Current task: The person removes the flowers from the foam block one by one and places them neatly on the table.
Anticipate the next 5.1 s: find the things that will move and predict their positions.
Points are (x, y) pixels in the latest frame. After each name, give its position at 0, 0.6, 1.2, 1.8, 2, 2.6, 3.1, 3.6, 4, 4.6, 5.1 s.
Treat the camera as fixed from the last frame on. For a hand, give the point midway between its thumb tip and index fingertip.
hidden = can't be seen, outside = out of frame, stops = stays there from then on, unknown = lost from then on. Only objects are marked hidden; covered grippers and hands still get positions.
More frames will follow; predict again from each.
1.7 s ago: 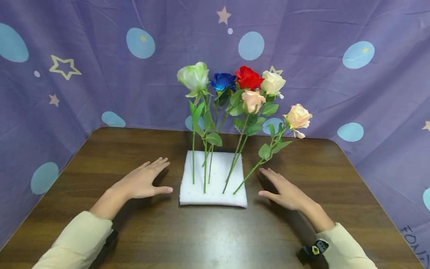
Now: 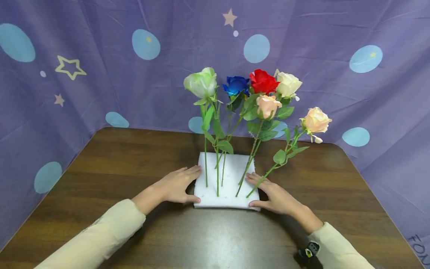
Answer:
yellow-orange tulip: (205, 137) (205, 136) (202, 136) (196, 135) (193, 134) (189, 133) (185, 132) (176, 124) (163, 127) (137, 134) (118, 138)
left hand: (196, 185) (195, 170) (199, 147) (198, 144) (197, 143) (194, 143) (194, 143) (188, 137) (177, 139) (158, 146) (144, 148)

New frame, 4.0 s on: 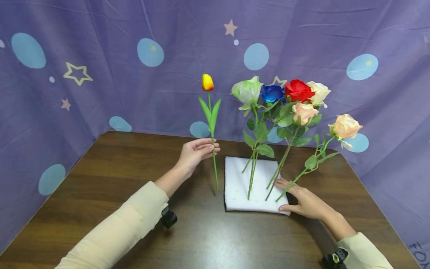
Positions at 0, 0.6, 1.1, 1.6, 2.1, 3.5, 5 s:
yellow-orange tulip: (212, 132) (195, 140) (186, 146) (164, 155) (144, 163) (130, 168) (130, 168)
left hand: (209, 143) (191, 150) (178, 152) (154, 156) (137, 163) (138, 155) (236, 156)

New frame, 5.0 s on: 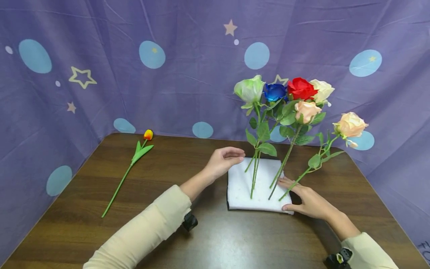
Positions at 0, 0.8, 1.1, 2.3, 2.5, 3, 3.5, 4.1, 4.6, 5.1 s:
pale green rose: (259, 137) (259, 137) (260, 136) (261, 129) (256, 129) (235, 136) (208, 141) (184, 145) (162, 152) (151, 164)
left hand: (239, 156) (252, 167) (253, 166) (254, 161) (249, 160) (233, 163) (207, 164) (181, 167) (158, 170) (144, 178)

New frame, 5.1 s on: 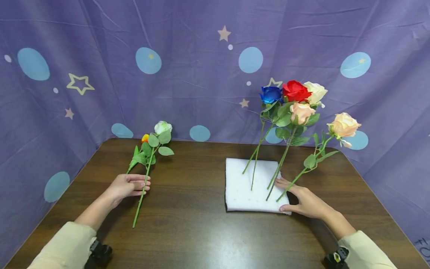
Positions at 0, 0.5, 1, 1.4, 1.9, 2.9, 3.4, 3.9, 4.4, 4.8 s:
pale green rose: (148, 167) (141, 172) stops
blue rose: (262, 134) (262, 134) (262, 134) (262, 134) (262, 134) (262, 134) (262, 134) (266, 131) (262, 128) (242, 131)
left hand: (142, 182) (132, 185) (135, 170) (165, 160) (203, 149) (246, 160) (251, 171) (252, 171) (247, 168) (233, 170)

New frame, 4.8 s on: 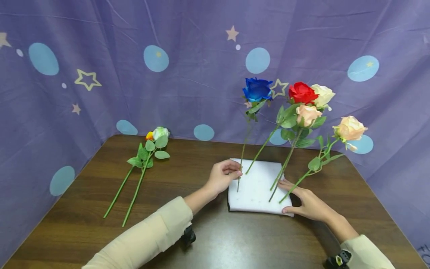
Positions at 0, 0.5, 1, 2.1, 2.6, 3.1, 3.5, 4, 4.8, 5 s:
blue rose: (248, 132) (227, 140) (200, 158) (167, 170) stops
red rose: (278, 126) (278, 126) (278, 126) (278, 126) (278, 126) (278, 126) (278, 126) (278, 126) (268, 123) (265, 121)
left hand: (237, 170) (221, 176) (192, 182) (155, 188) (168, 174) (205, 156) (231, 155) (248, 150) stops

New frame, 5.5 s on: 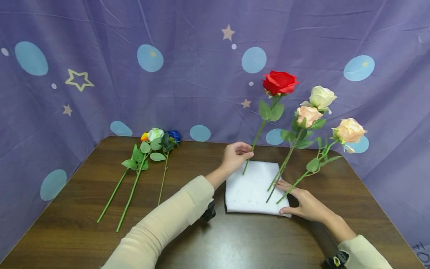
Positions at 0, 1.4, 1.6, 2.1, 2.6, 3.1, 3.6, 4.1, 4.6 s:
red rose: (265, 122) (220, 142) (212, 149) (191, 165) (181, 173) stops
left hand: (248, 151) (212, 165) (205, 171) (183, 185) (172, 187) (171, 178) (196, 168) (234, 162) (259, 164)

